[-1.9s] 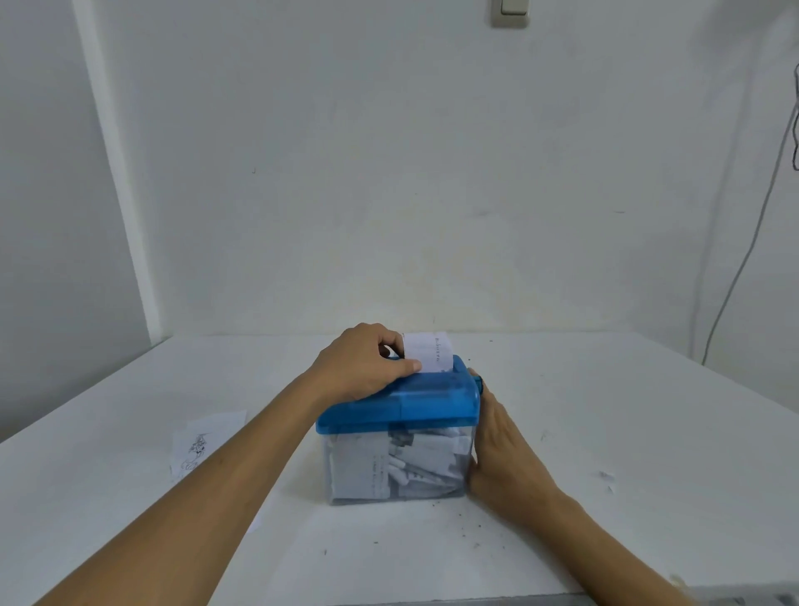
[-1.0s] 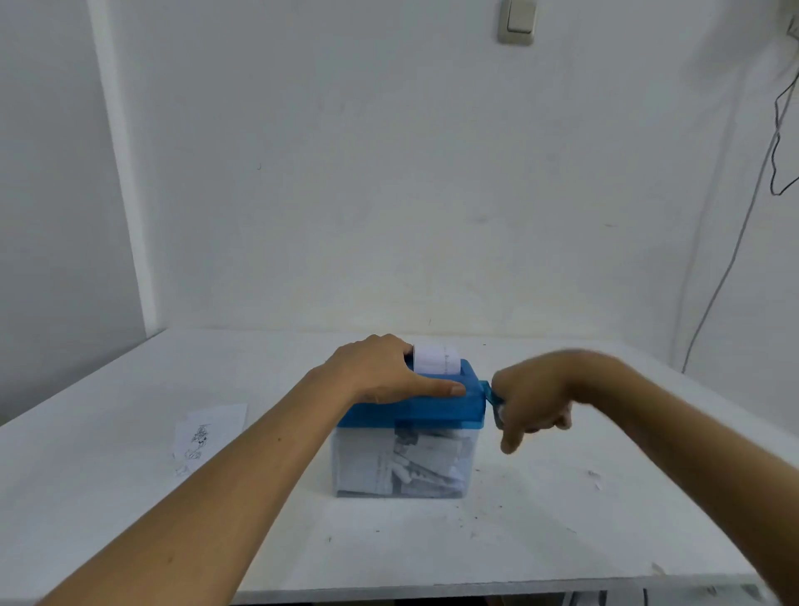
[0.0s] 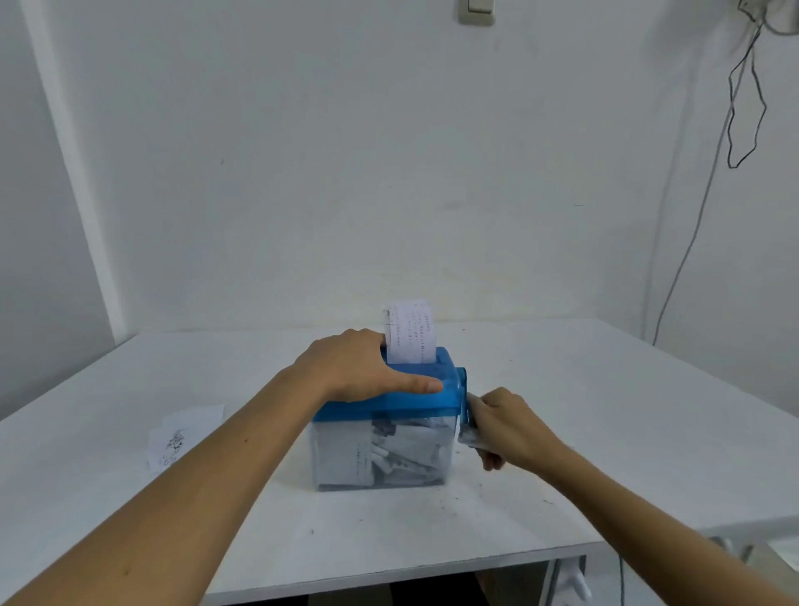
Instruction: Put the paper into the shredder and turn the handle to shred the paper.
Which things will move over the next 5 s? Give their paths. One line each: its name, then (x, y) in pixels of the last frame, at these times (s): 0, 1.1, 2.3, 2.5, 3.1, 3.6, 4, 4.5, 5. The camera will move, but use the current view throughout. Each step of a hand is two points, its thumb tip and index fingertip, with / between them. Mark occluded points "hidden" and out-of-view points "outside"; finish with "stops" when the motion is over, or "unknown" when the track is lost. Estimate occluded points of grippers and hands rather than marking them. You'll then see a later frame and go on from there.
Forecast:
shredder crank handle: (468, 422) (459, 394) (464, 407) (474, 424) (461, 344) (462, 391) (474, 399) (456, 347) (469, 368)
left hand: (445, 383)/(409, 349) (444, 378)/(407, 346) (445, 380)/(409, 349) (446, 381)/(414, 352) (440, 382)/(407, 351) (442, 380)/(403, 351) (445, 382)/(405, 349) (444, 383)/(404, 349) (396, 312)/(387, 315)
right hand: (468, 403)/(471, 437) (454, 392)/(452, 412) (458, 400)/(453, 422) (474, 397)/(474, 440) (456, 305)/(463, 311) (458, 386)/(456, 406) (468, 417)/(484, 430) (445, 315)/(451, 337) (394, 304)/(401, 311)

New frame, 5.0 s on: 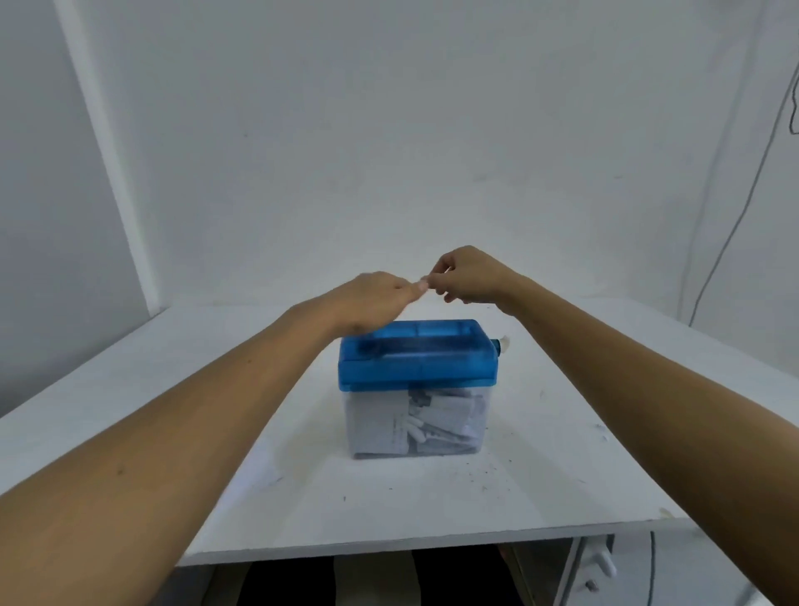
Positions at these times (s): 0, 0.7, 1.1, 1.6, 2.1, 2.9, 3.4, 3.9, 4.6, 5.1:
paper strips with a black drawing: (214, 403) (214, 403) (217, 419) (236, 403) (266, 389) (212, 278) (342, 243) (387, 273) (395, 271) (395, 280)
left hand: (426, 285)/(415, 289) (178, 416)/(195, 387) (194, 417)/(184, 394) (195, 416)/(190, 393) (225, 420)/(219, 403) (190, 254)/(211, 266) (296, 183)/(333, 226) (382, 245)/(380, 254) (381, 275)/(383, 272) (381, 302)/(385, 285)
right hand: (422, 277)/(429, 285) (202, 411)/(243, 384) (214, 426)/(253, 396) (265, 408)/(266, 372) (277, 382)/(282, 366) (235, 304)/(236, 249) (351, 286)/(346, 233) (393, 288)/(385, 277) (409, 276)/(411, 248) (409, 291)/(405, 262)

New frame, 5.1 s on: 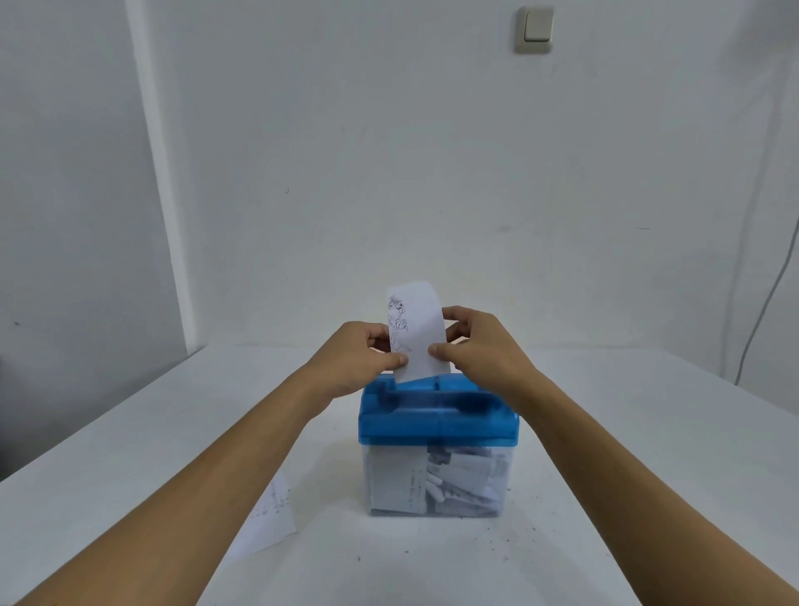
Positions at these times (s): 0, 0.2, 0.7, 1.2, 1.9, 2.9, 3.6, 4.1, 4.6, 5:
shredder crank handle: (522, 401) (522, 401) (522, 401) (522, 401) (514, 417) (514, 409) (517, 365) (518, 445) (524, 367) (518, 425)
paper strips with a black drawing: (417, 334) (414, 344) (417, 340) (419, 368) (424, 375) (429, 370) stops
left hand: (403, 355)/(408, 337) (395, 365)/(408, 348) (406, 372)/(407, 355) (402, 372)/(405, 360) (433, 386)/(403, 363) (446, 400)/(416, 369) (448, 404)/(414, 363) (450, 402)/(418, 367) (451, 409)/(420, 370) (454, 410)/(419, 380)
right hand: (431, 345)/(428, 316) (427, 363)/(425, 330) (429, 378)/(431, 341) (540, 437)/(509, 363) (503, 469)/(505, 405) (497, 408)/(494, 419) (509, 334)/(517, 346) (512, 426)/(513, 469) (511, 356)/(530, 346) (508, 420)/(500, 443)

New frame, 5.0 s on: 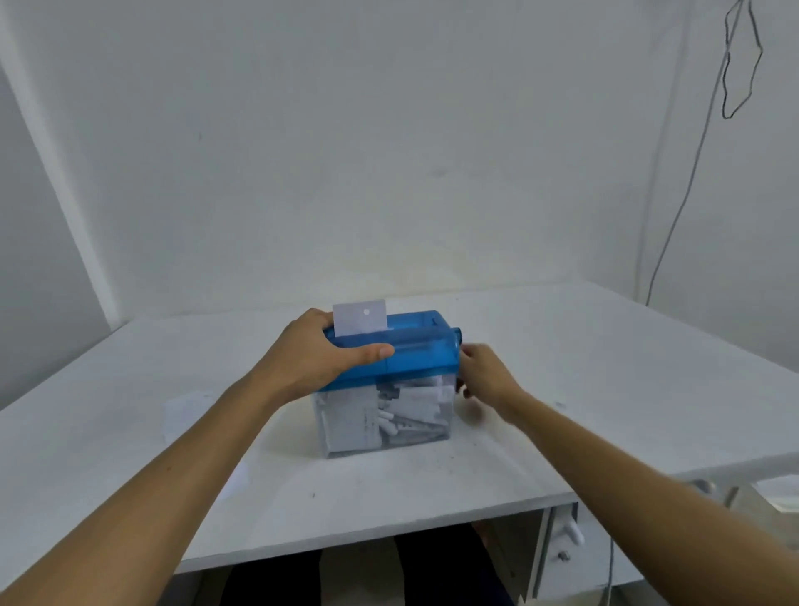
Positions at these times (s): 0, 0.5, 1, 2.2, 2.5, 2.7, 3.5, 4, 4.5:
shredder crank handle: (458, 356) (466, 312) (463, 377) (446, 306) stops
paper strips with punched holes: (194, 419) (194, 419) (194, 419) (194, 419) (194, 419) (139, 446) (171, 433) (102, 369) (188, 222)
left hand: (392, 344)/(358, 322) (393, 342)/(371, 322) (391, 342)/(368, 326) (236, 303)/(251, 304) (140, 433)/(149, 414) (162, 434)/(158, 410) (149, 422)/(153, 413) (140, 340)/(167, 348) (236, 226)/(257, 222)
right hand: (449, 352)/(443, 374) (456, 296)/(467, 313) (460, 370)/(461, 396) (317, 268)/(291, 261) (180, 387)/(213, 366) (171, 466)/(245, 413) (217, 416)/(249, 371) (204, 373)/(196, 333) (279, 278)/(262, 252)

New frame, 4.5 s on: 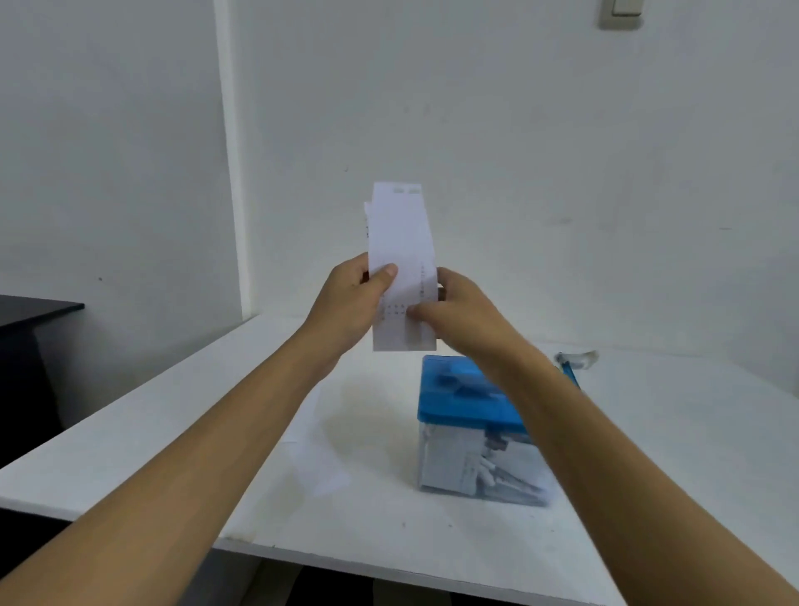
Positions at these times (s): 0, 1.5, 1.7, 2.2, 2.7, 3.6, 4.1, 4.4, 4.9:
shredder crank handle: (571, 366) (571, 366) (573, 384) (573, 411) (597, 382) (613, 411) (577, 414) (597, 445) (568, 374)
paper strips with punched holes: (402, 267) (496, 354) (501, 358) (517, 358) stops
left hand: (387, 258)/(406, 257) (459, 358)/(455, 359) (460, 357)/(459, 351) (518, 386)/(463, 348) (512, 385)/(474, 349) (522, 387)/(470, 353) (518, 388)/(470, 349) (522, 388)/(470, 352) (520, 391)/(463, 348)
right hand: (414, 310)/(403, 284) (593, 358)/(564, 323) (596, 431)/(552, 365) (549, 459)/(542, 424) (575, 373)/(607, 389) (591, 419)/(613, 434) (556, 407)/(546, 418) (586, 420)/(595, 469) (550, 348)/(560, 358)

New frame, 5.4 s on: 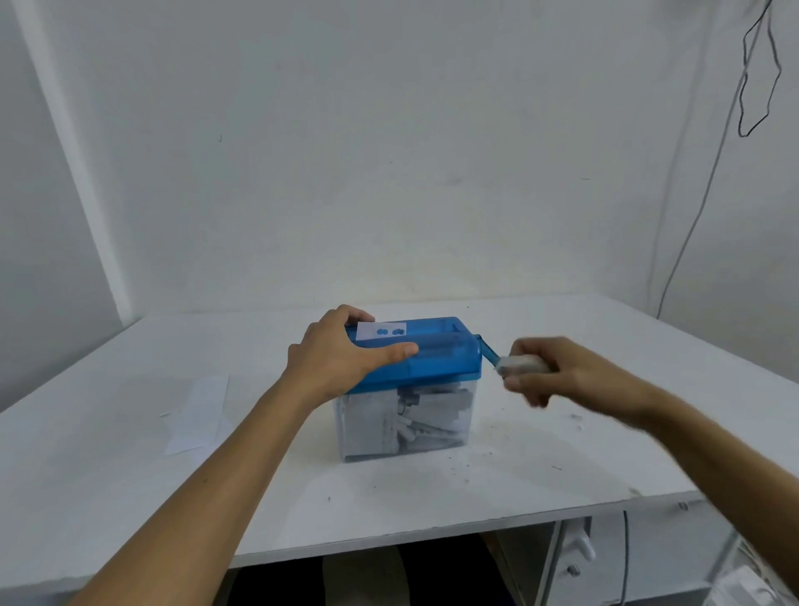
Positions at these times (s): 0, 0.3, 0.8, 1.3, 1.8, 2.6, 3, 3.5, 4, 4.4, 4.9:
shredder crank handle: (502, 362) (482, 311) (487, 386) (479, 311) (478, 316) (477, 323) stops
blank white paper strips: (197, 415) (197, 415) (197, 415) (197, 415) (197, 415) (193, 420) (197, 429) (214, 445) (217, 432) (232, 411) (291, 270)
left hand: (416, 344)/(374, 321) (419, 346)/(376, 323) (419, 342)/(376, 323) (419, 347)/(379, 325) (300, 295)/(290, 293) (166, 431)/(170, 415) (170, 436)/(167, 412) (193, 433)/(165, 410) (152, 415)/(155, 409) (175, 387)/(214, 422) (274, 236)/(283, 252)
right hand: (493, 376)/(506, 390) (484, 270)/(476, 299) (486, 357)/(491, 402) (463, 290)/(480, 296) (340, 257)/(347, 260) (191, 448)/(190, 430) (223, 434)/(212, 437) (206, 471)/(248, 430) (238, 473)/(244, 433) (220, 411)/(213, 393) (300, 278)/(309, 256)

